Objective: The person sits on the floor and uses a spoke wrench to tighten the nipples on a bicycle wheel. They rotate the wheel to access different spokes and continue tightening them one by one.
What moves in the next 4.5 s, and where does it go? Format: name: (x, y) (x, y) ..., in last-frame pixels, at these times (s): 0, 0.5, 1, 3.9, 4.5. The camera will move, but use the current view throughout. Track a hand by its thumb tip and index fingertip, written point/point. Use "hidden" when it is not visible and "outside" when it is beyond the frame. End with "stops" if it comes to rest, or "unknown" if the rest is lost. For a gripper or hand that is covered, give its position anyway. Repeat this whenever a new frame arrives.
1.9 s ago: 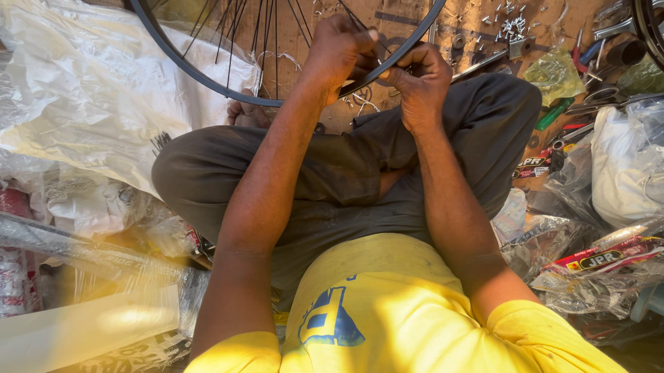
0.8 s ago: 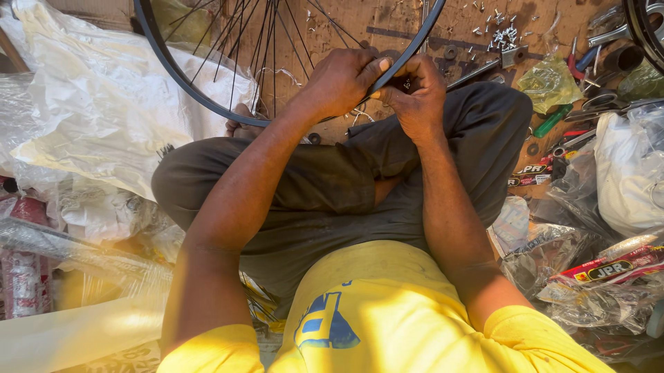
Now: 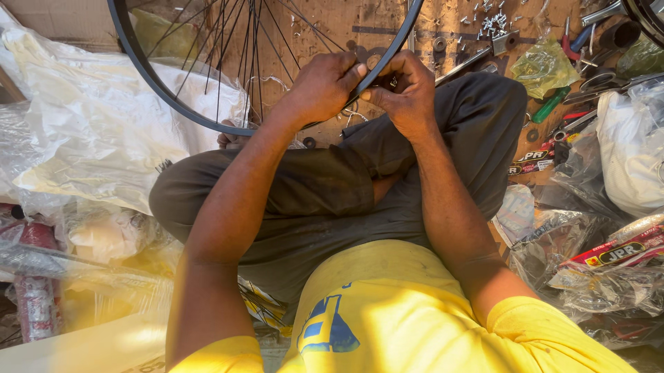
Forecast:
black spoked bicycle wheel: (259, 35) (260, 42) (257, 44) (264, 70) (264, 75)
left hand: (364, 58)/(349, 68) (353, 43)/(349, 69) (333, 58)/(344, 45) (365, 75)/(363, 81) (356, 80)/(352, 87)
right hand: (362, 91)/(377, 73) (363, 90)/(376, 76) (368, 88)/(374, 83) (453, 25)/(439, 29) (457, 20)/(459, 22)

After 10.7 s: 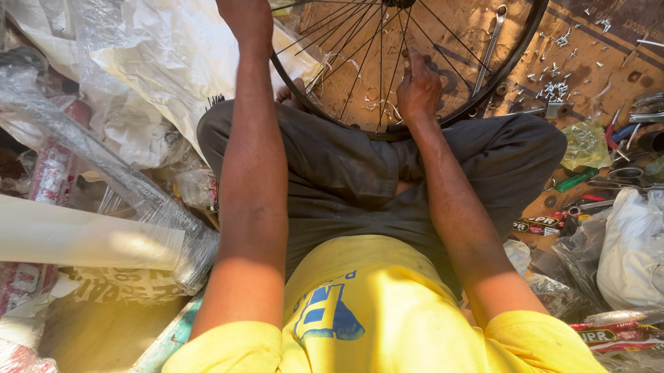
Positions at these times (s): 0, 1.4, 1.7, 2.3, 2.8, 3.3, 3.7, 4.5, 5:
black spoked bicycle wheel: (403, 31) (396, 54) (396, 62) (391, 62) (391, 67) (390, 68) (389, 57) (371, 61) (377, 57)
right hand: (408, 66)/(410, 50) (411, 63)/(413, 48) (412, 63)/(413, 49) (414, 63)/(417, 48) (415, 59)/(415, 47) (415, 64)/(416, 51) (416, 65)/(417, 58) (497, 82)/(505, 81) (501, 129)/(496, 123)

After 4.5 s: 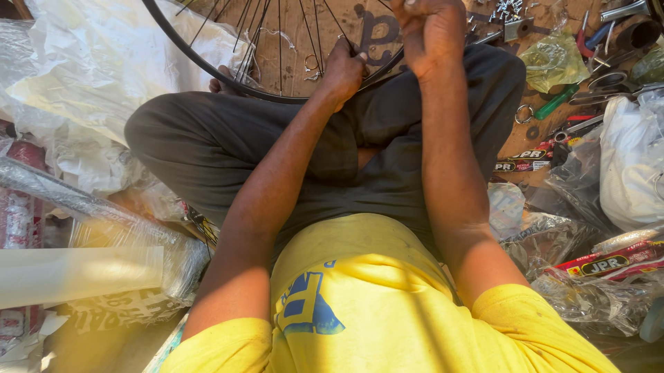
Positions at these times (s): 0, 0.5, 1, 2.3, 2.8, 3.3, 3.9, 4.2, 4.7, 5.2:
black spoked bicycle wheel: (282, 23) (279, 15) (266, 15) (270, 4) (271, 13) (270, 16) (269, 21) (277, 18) (275, 2) (272, 4)
left hand: (365, 50)/(361, 53) (355, 48)/(351, 53) (359, 24)/(354, 23) (358, 25)/(351, 21) (351, 33)/(348, 29) (350, 32)/(350, 31) (344, 31)/(336, 30) (359, 45)/(359, 46) (363, 39)/(350, 53) (365, 32)/(347, 49)
right hand: (407, 2)/outside (418, 49)/(413, 45) (370, 69)/(367, 61) (358, 61)/(362, 60) (354, 63)/(362, 64) (354, 61)/(362, 63) (357, 58)/(368, 55) (362, 60)/(370, 54) stops

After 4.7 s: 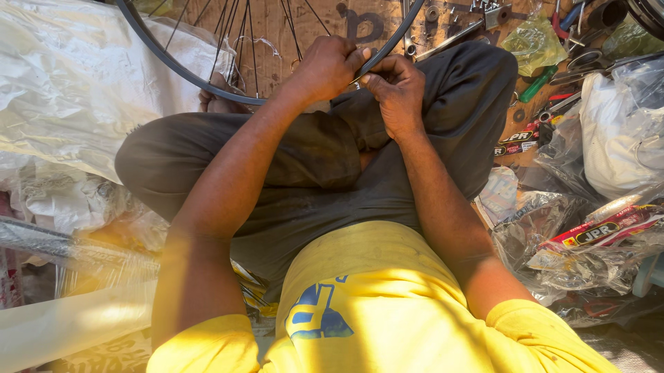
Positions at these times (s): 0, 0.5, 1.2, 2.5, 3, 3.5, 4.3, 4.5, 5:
black spoked bicycle wheel: (268, 23) (265, 25) (262, 31) outside (260, 6) (260, 12) (265, 21) (262, 23) (259, 3)
left hand: (361, 50)/(347, 64) (362, 43)/(344, 61) (353, 69)/(349, 66) outside (337, 14)/(339, 27) (350, 39)/(348, 38) (355, 34)/(347, 33) (353, 33)/(345, 35) (354, 44)/(347, 33)
right hand: (365, 74)/(369, 69) (365, 71)/(367, 68) (437, 25)/(437, 15) outside outside (384, 61)/(383, 53) (356, 64)/(363, 61) (355, 63)/(364, 61) (355, 60)/(363, 55)

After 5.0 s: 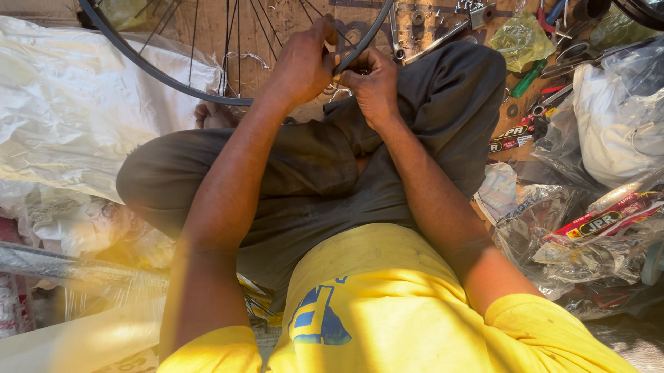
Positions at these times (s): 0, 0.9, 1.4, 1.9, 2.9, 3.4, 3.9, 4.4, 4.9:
black spoked bicycle wheel: (239, 25) (237, 17) (240, 19) (234, 32) (242, 38) (246, 42) (244, 38) (245, 35) (247, 30)
left hand: (334, 55)/(327, 45) (335, 53)/(322, 61) (339, 54)/(328, 62) (319, 72)/(309, 76) (329, 45)/(316, 34) (332, 45)/(319, 37) (334, 50)/(321, 41) (341, 47)/(334, 50) (342, 51)/(335, 54)
right hand: (337, 70)/(344, 65) (348, 76)/(350, 69) (401, 20)/(403, 14) (391, 26)/(396, 17) (354, 67)/(354, 62) (344, 67)/(349, 66) (344, 64)/(352, 57) stops

